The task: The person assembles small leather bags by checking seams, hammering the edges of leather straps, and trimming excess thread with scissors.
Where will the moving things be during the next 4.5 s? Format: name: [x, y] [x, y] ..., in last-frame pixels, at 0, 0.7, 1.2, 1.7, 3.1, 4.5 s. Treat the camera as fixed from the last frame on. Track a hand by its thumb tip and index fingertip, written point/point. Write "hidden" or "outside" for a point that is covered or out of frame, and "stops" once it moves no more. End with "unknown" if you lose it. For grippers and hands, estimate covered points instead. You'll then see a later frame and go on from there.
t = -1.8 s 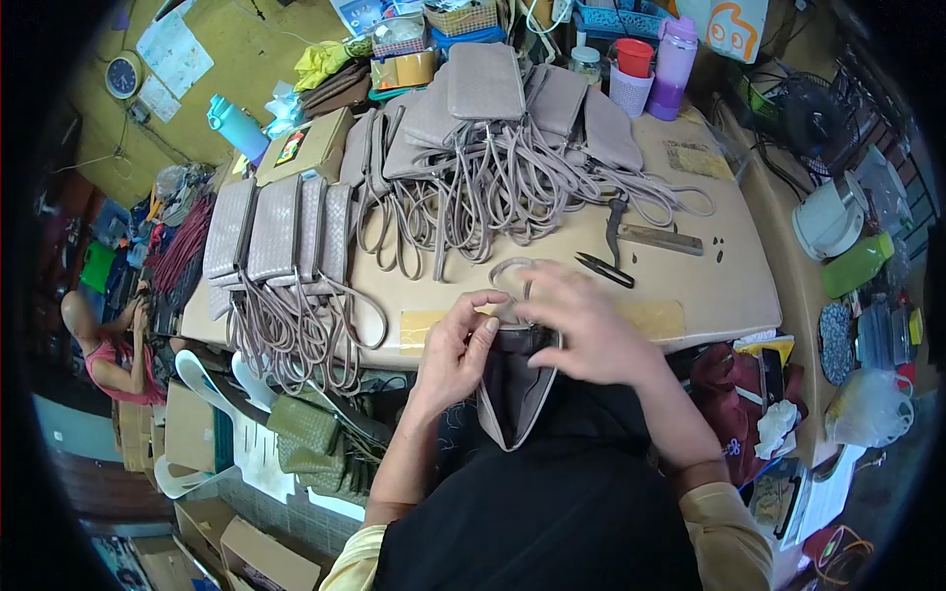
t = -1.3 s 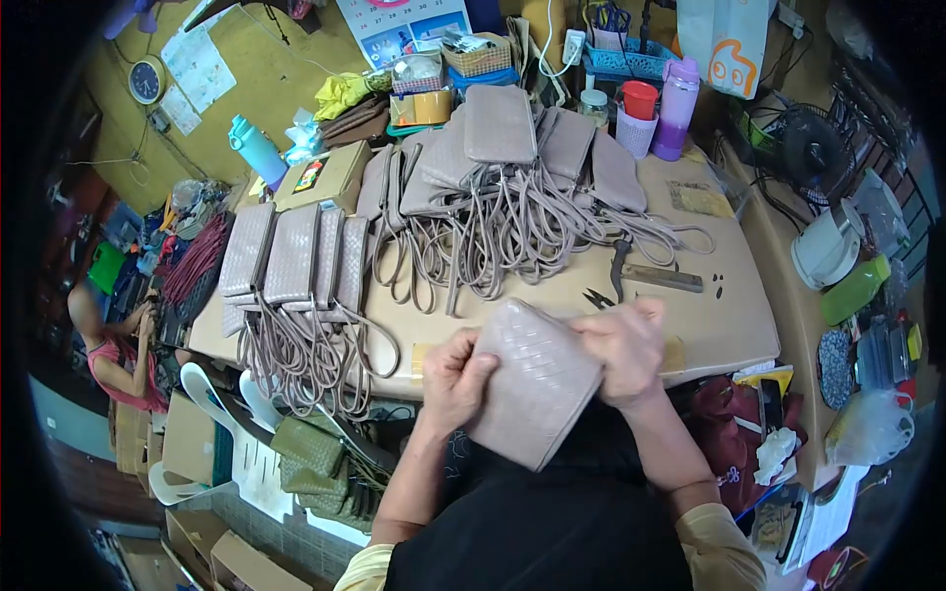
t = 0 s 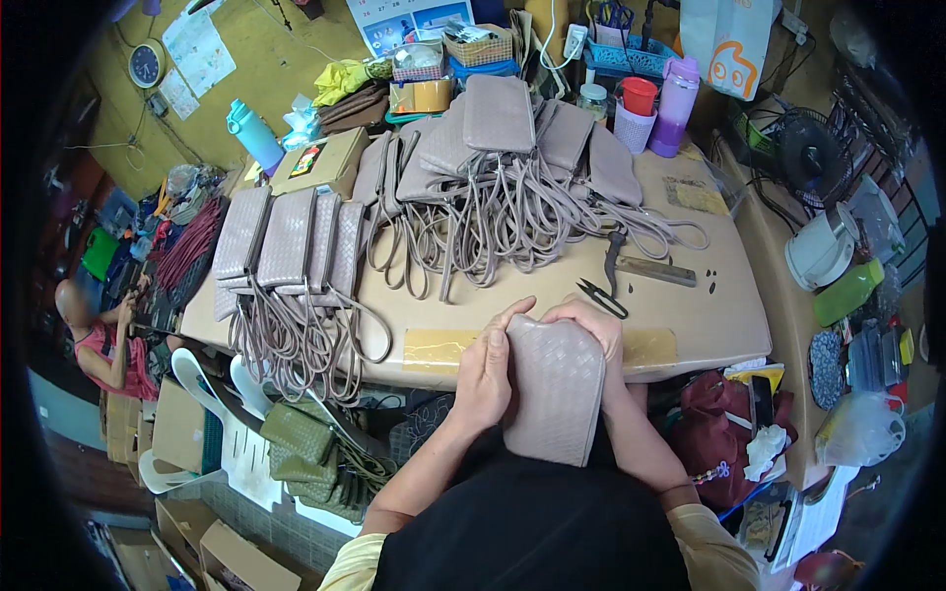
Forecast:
mauve woven wristlet pouch: [553, 390] [537, 366] [529, 367] [532, 377] [533, 380] [567, 383]
left hand: [510, 326]/[525, 306] [503, 305]/[515, 305] [521, 341]/[519, 302] [499, 306]/[504, 309] [511, 320]/[520, 335] [535, 330]/[525, 327]
right hand: [546, 341]/[543, 323] [528, 309]/[522, 292] [527, 319]/[530, 298] [523, 322]/[523, 313] [528, 312]/[522, 301] [532, 336]/[518, 330]

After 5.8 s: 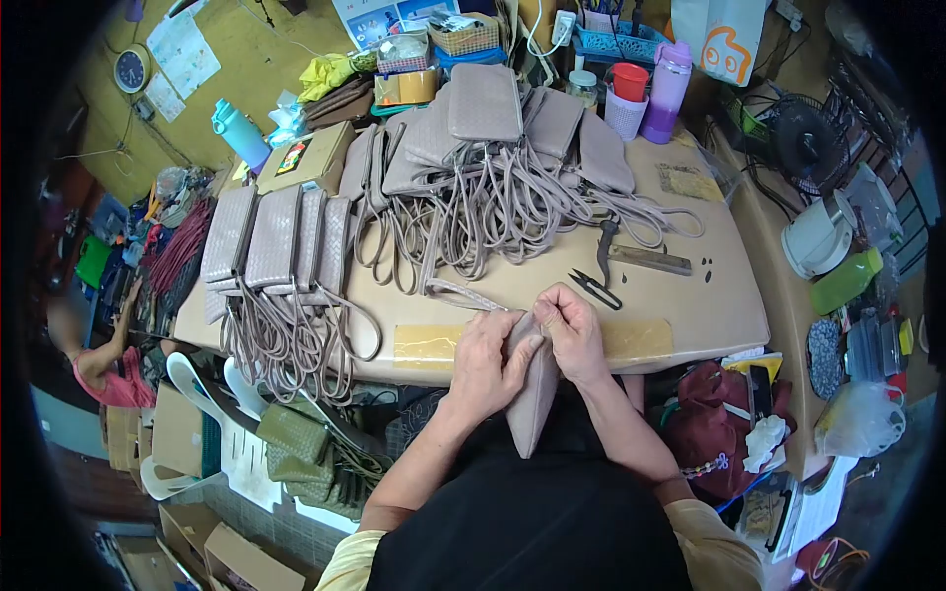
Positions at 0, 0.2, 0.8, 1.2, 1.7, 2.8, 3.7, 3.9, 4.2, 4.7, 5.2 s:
mauve woven wristlet pouch: [531, 387] [539, 341] [519, 362] [528, 392] [532, 355] [502, 346] [488, 362] [483, 346] [477, 355] [494, 368] [456, 323]
left hand: [536, 347]/[522, 312] [544, 371]/[519, 290] [485, 375]/[504, 347] [517, 330]/[520, 324] [484, 360]/[478, 344] [486, 344]/[483, 337] [407, 376]/[506, 327] [489, 365]/[503, 318] [514, 374]/[510, 323] [470, 372]/[502, 321] [382, 322]/[450, 281]
right hand: [536, 301]/[537, 311] [545, 282]/[547, 293] [533, 342]/[545, 314] [530, 328]/[532, 324] [601, 277]/[586, 300] [490, 356]/[493, 312] [502, 329]/[501, 307] [489, 332]/[499, 281] [510, 337]/[495, 311] [541, 357]/[511, 321] [516, 349]/[528, 284]

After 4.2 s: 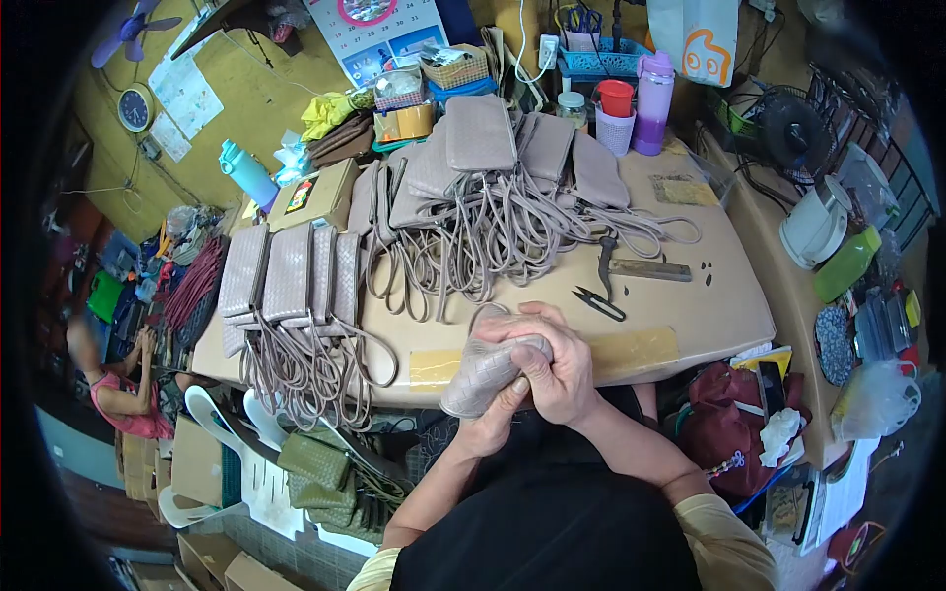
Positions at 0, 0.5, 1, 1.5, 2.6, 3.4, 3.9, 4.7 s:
mauve woven wristlet pouch: [486, 371] [503, 382] [465, 343] [533, 354] [487, 300] [485, 314] [493, 303] [489, 298]
black thread snips: [600, 303] [600, 303] [600, 303] [600, 303] [600, 303] [575, 328] [550, 334] [588, 334]
left hand: [522, 388]/[517, 341] [481, 387]/[509, 339] [396, 345]/[457, 305] [499, 410]/[497, 391] [537, 342]/[521, 317] [509, 327]/[509, 334] [536, 345]/[534, 323] [542, 328]/[535, 325]
right hand: [514, 351]/[499, 330] [542, 366]/[516, 338] [521, 362]/[528, 302] [574, 316]/[572, 309] [527, 335]/[542, 337] [553, 331]/[557, 316] [556, 339]/[549, 326] [583, 345]/[587, 322]

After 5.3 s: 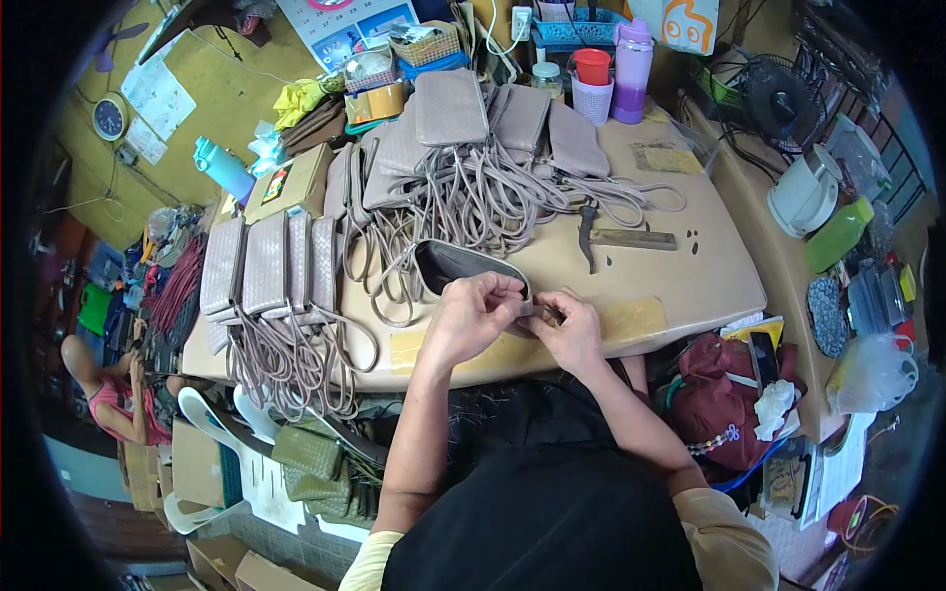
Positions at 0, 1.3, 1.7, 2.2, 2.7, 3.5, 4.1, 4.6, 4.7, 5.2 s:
mauve woven wristlet pouch: [466, 273] [468, 267] [478, 273] [494, 326] [498, 328] [498, 284] [512, 309] [498, 324] [494, 331] [488, 341]
black thread snips: [544, 313] [560, 295] [552, 250] stops
wooden-handled hammer: [622, 238] [622, 238] [622, 238] [622, 238] [622, 238] [622, 238] [622, 238] [622, 238] [616, 236] [594, 298]
left hand: [516, 298]/[517, 292] [521, 303]/[517, 299] [493, 342]/[481, 331] [426, 326]/[428, 315] [496, 336]/[477, 321] [414, 348]/[418, 336] [496, 334]/[480, 294] [524, 382]/[536, 337] [518, 393]/[530, 340] [545, 389]/[555, 335]
right hand: [529, 320]/[536, 300] [546, 297]/[556, 282] [530, 283]/[542, 255] [561, 298]/[560, 285] [485, 334]/[492, 307] [601, 299]/[608, 295] [546, 311]/[548, 285] [618, 244]/[624, 227] [628, 252]/[635, 231] [613, 326]/[612, 292]

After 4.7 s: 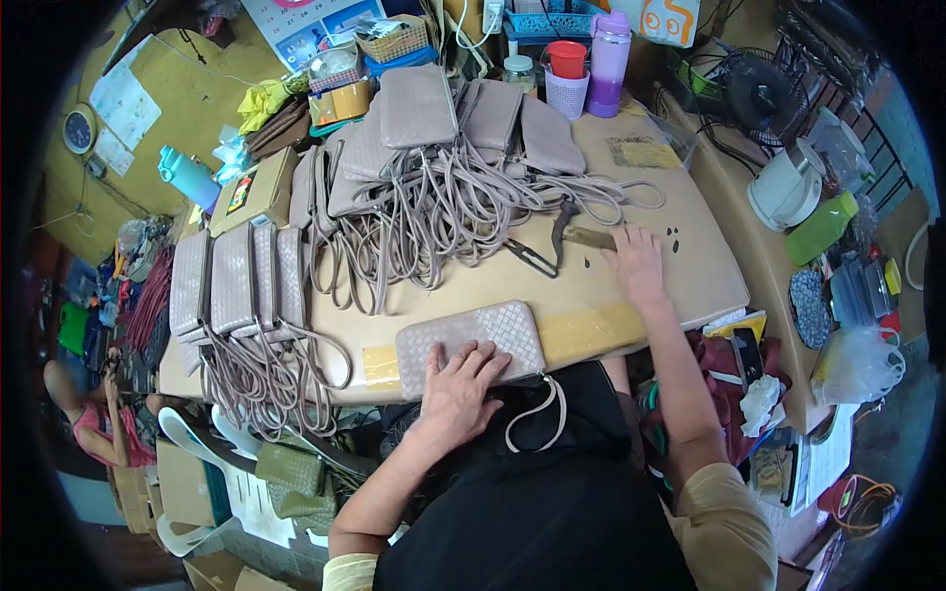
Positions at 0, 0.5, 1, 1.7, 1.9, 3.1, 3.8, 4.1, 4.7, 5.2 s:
mauve woven wristlet pouch: [470, 343] [465, 352] [464, 353] [465, 354] [466, 353] [511, 352] [511, 354] [472, 346] [463, 358] [456, 356]
wooden-handled hammer: [594, 238] [574, 306] [557, 291] [555, 324] [550, 307] [462, 286] [459, 323] [562, 261] [593, 266] [610, 275]
left hand: [498, 405]/[508, 351] [526, 399]/[534, 345] [528, 392]/[532, 346] [513, 395]/[527, 350] [513, 394]/[527, 351] [511, 401]/[504, 363] [503, 393]/[500, 361] [450, 399]/[446, 367] [396, 382]/[397, 374] [387, 342]/[389, 347]
right hand: [606, 252]/[614, 230] [594, 333]/[592, 298] [581, 330]/[551, 293] [593, 342]/[548, 312] [585, 341]/[547, 306] [509, 310]/[471, 284] [484, 328]/[451, 299] [579, 296]/[568, 252] [615, 304]/[592, 268] [533, 347]/[534, 336]

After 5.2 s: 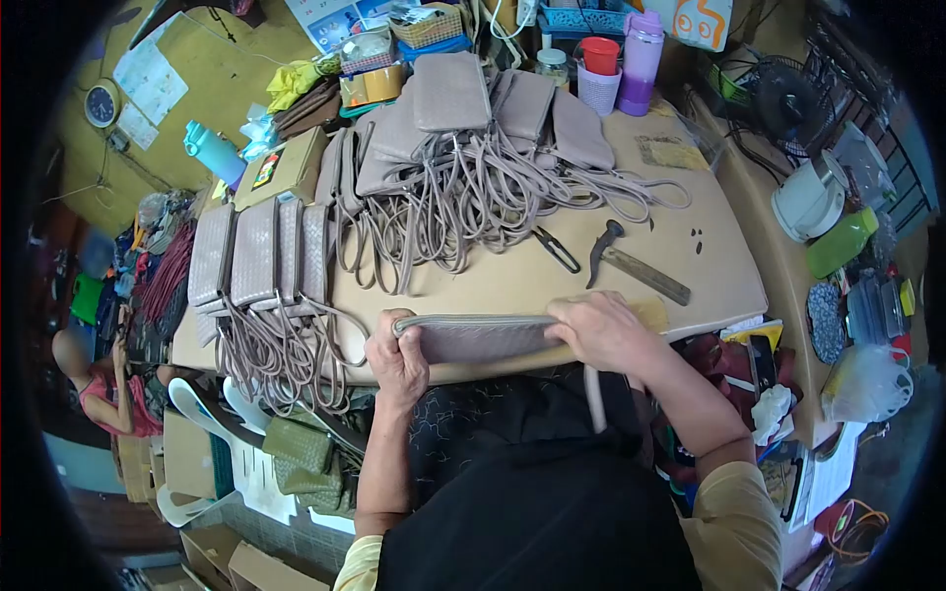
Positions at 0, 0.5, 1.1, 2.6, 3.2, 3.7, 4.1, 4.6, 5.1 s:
mauve woven wristlet pouch: [482, 335] [485, 254] [256, 254] stops
black thread snips: [556, 248] [556, 248] [556, 248] [598, 237] [629, 248] [610, 265] [553, 348] [579, 414] [529, 294]
mauve woven wristlet pouch: [344, 168] [344, 168] [344, 168] [344, 168] [342, 169] [343, 153] [550, 292] [545, 316] [530, 348]
left hand: [412, 319]/[412, 325] [472, 352]/[475, 320] [244, 282]/[201, 293] [426, 146]/[425, 125] [335, 194]/[319, 194] [298, 215]/[321, 223] [500, 354]/[498, 324] [513, 345]/[510, 339] [501, 331]/[479, 283]
right hand: [555, 335]/[557, 325] [514, 339]/[505, 324] [578, 287]/[575, 272] [609, 241]/[604, 239] [613, 239]/[600, 270] [582, 260]/[581, 258] [509, 384]/[532, 318] [559, 387]/[568, 378] [514, 296]/[524, 271]

